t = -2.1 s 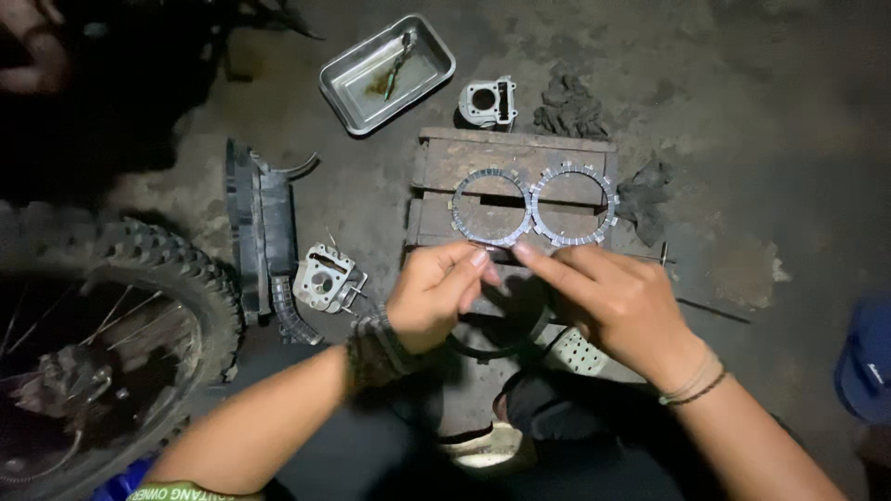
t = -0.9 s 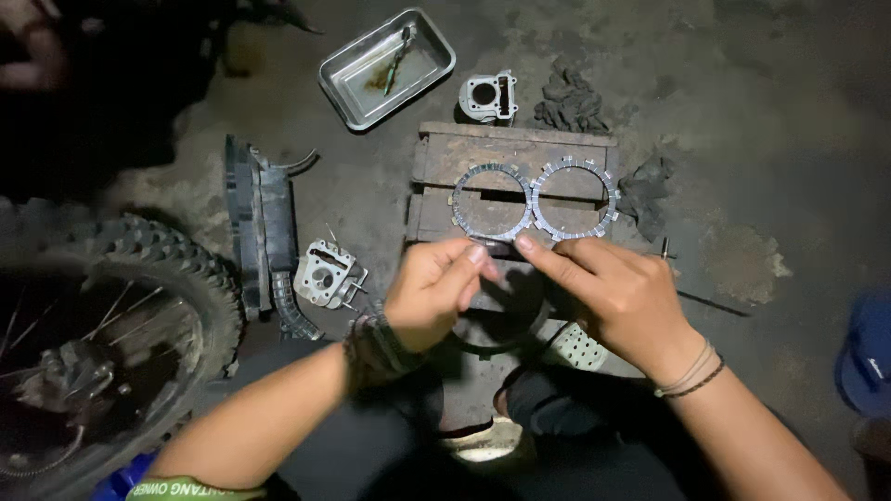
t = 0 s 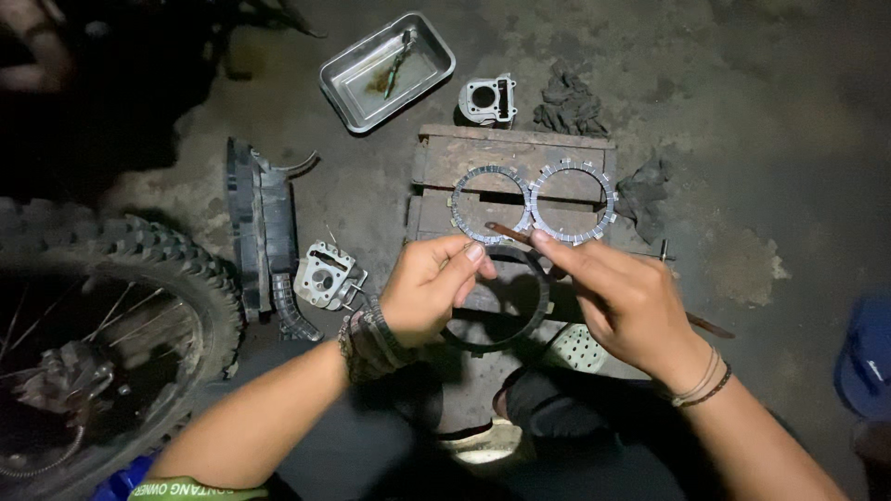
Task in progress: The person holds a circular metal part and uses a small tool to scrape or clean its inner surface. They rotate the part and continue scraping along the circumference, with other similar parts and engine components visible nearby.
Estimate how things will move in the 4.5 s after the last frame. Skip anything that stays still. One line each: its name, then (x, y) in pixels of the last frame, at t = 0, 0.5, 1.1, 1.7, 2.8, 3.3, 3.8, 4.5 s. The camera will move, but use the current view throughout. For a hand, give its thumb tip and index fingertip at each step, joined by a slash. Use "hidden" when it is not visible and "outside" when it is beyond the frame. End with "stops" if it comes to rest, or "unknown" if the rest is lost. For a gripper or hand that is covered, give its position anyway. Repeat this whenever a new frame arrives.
dark clutch friction plate ring: (494, 298) (491, 299) (489, 294) (491, 300) (479, 290) stops
left hand: (481, 249)/(490, 279) (474, 247)/(486, 277) (472, 243)/(484, 274) (478, 249)/(486, 278) (459, 238)/(472, 270) stops
right hand: (580, 272)/(541, 239) (578, 268)/(530, 245) (593, 265)/(541, 243) (570, 263)/(515, 249) (574, 258)/(524, 241) (584, 252)/(527, 239) (611, 264)/(552, 233) (588, 257)/(523, 237)

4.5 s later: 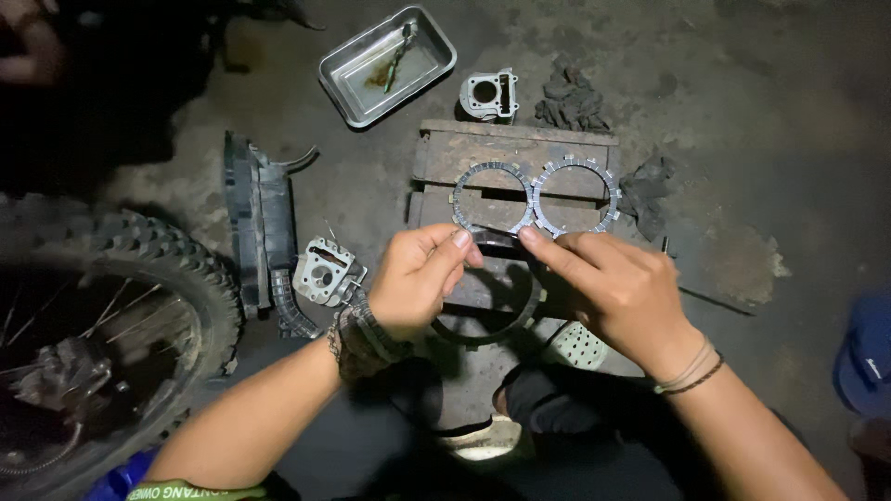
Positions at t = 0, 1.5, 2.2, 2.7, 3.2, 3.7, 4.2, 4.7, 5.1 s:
dark clutch friction plate ring: (484, 288) (483, 287) (478, 291) (481, 288) (485, 289) (487, 287) (479, 286) (482, 270) (485, 269)
thin rusty hacksaw blade: (613, 270) (622, 268) (619, 262) (611, 262) (624, 264) (622, 268) (623, 269) (649, 268) (617, 272)
left hand: (467, 234)/(477, 267) (464, 233)/(475, 268) (462, 232)/(473, 270) (464, 230)/(473, 269) (464, 233)/(480, 260) (465, 231)/(480, 260) (462, 229)/(475, 263) (453, 219)/(474, 246) (454, 219)/(477, 243)
right hand: (593, 254)/(527, 234) (579, 259)/(540, 237) (587, 251)/(533, 236) (584, 261)/(525, 233) (589, 266)/(542, 240) (596, 267)/(542, 241) (581, 259)/(529, 249) (614, 259)/(572, 224) (584, 270)/(540, 231)

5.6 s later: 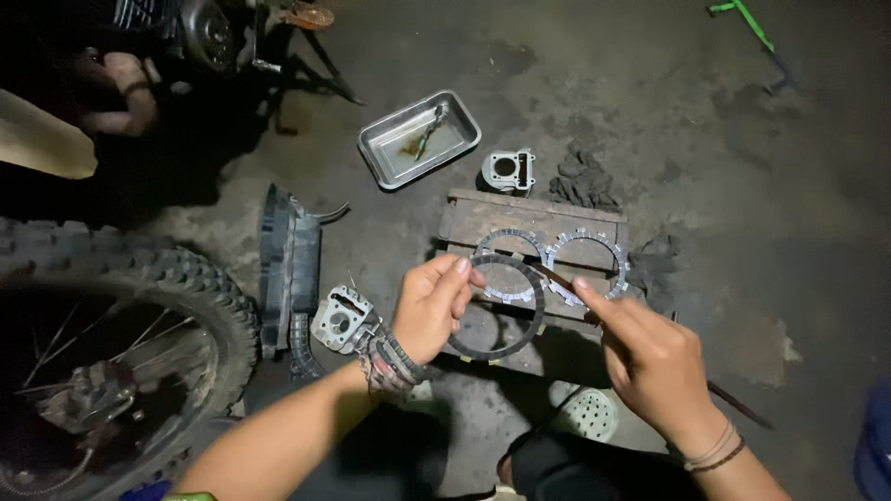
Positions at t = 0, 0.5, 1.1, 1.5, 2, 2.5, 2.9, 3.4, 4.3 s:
dark clutch friction plate ring: (493, 306) (492, 307) (492, 362) (514, 358) (526, 356) (530, 340) (524, 339) (522, 339) (510, 311)
thin rusty hacksaw blade: (651, 345) (618, 334) (584, 344) (595, 346) (605, 334) (612, 339) (607, 338) (603, 340) (575, 373)
left hand: (464, 262)/(482, 285) (456, 252)/(461, 296) (498, 279)/(506, 330) (502, 276)/(516, 303) (508, 305)/(509, 322) (504, 306)/(505, 318) (502, 304)/(504, 314) (499, 298)/(504, 314) (480, 273)/(482, 295)
right hand: (623, 324)/(583, 284) (611, 329)/(591, 277) (546, 330)/(540, 317) (561, 324)/(565, 338) (570, 322)/(582, 340) (581, 308)/(582, 320) (574, 313)/(578, 326) (575, 310)/(569, 322) (557, 367)/(530, 303)

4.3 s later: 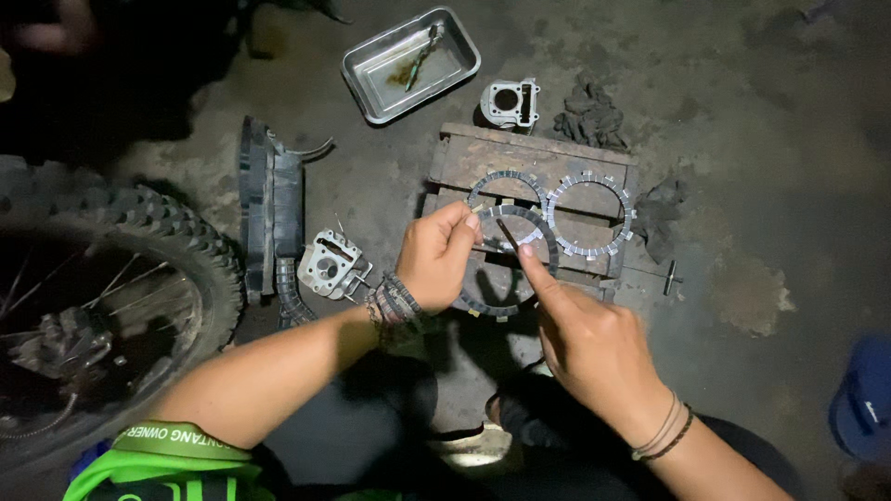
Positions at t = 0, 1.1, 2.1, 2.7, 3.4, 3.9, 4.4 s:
dark clutch friction plate ring: (504, 260) (512, 264) (515, 277) (515, 268) (520, 269) (502, 250) (514, 268)
thin rusty hacksaw blade: (571, 327) (564, 329) (592, 333) (560, 329) (564, 328) (575, 332) (570, 326)
left hand: (472, 218)/(474, 243) (476, 226)/(482, 250) (489, 237)/(492, 264) (478, 231)/(486, 257) (485, 236)/(490, 261) (459, 211)/(467, 238) (482, 235)/(483, 259)
right hand: (552, 320)/(526, 253) (545, 313)/(517, 259) (575, 318)/(558, 250) (537, 311)/(516, 258) (541, 316)/(518, 260) (561, 318)/(535, 262) (548, 316)/(524, 258)

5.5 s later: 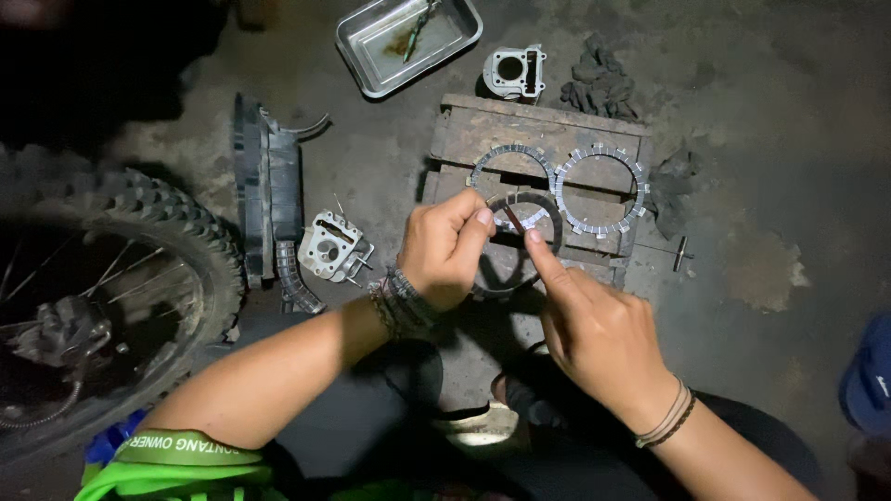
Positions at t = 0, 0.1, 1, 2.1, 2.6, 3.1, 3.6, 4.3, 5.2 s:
dark clutch friction plate ring: (510, 244) (509, 246) (506, 232) (513, 249) (526, 257) (519, 248) (511, 257) (520, 249) (516, 252)
left hand: (482, 212)/(487, 237) (485, 215)/(488, 237) (477, 195)/(457, 226) (485, 214)/(484, 239) (489, 215)/(491, 243) (481, 208)/(487, 236) (488, 217)/(475, 250) (486, 207)/(488, 235) (479, 206)/(489, 235)

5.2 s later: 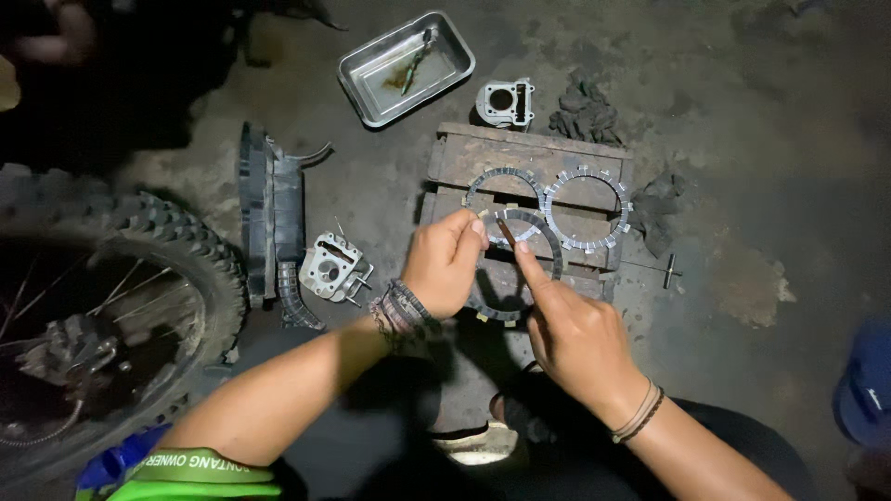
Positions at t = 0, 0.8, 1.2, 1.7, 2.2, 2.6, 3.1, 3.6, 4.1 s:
dark clutch friction plate ring: (508, 264) (506, 262) (503, 264) (499, 271) (509, 298) (520, 285) (524, 263) (520, 262) (527, 266)
thin rusty hacksaw blade: (568, 320) (561, 321) (561, 322) (556, 328) (554, 326) (599, 324) (569, 319) stops
left hand: (473, 223)/(483, 249) (473, 222)/(481, 247) (472, 224)/(482, 252) (471, 231)/(479, 259) (495, 268)/(492, 274) (491, 247)/(501, 267) (479, 232)/(485, 259) (481, 231)/(488, 256) (487, 234)/(492, 257)
right hand: (544, 311)/(517, 251) (541, 311)/(512, 252) (540, 311)/(510, 252) (532, 321)/(505, 261) (536, 317)/(504, 258) (586, 297)/(574, 227) (548, 312)/(524, 253) stops

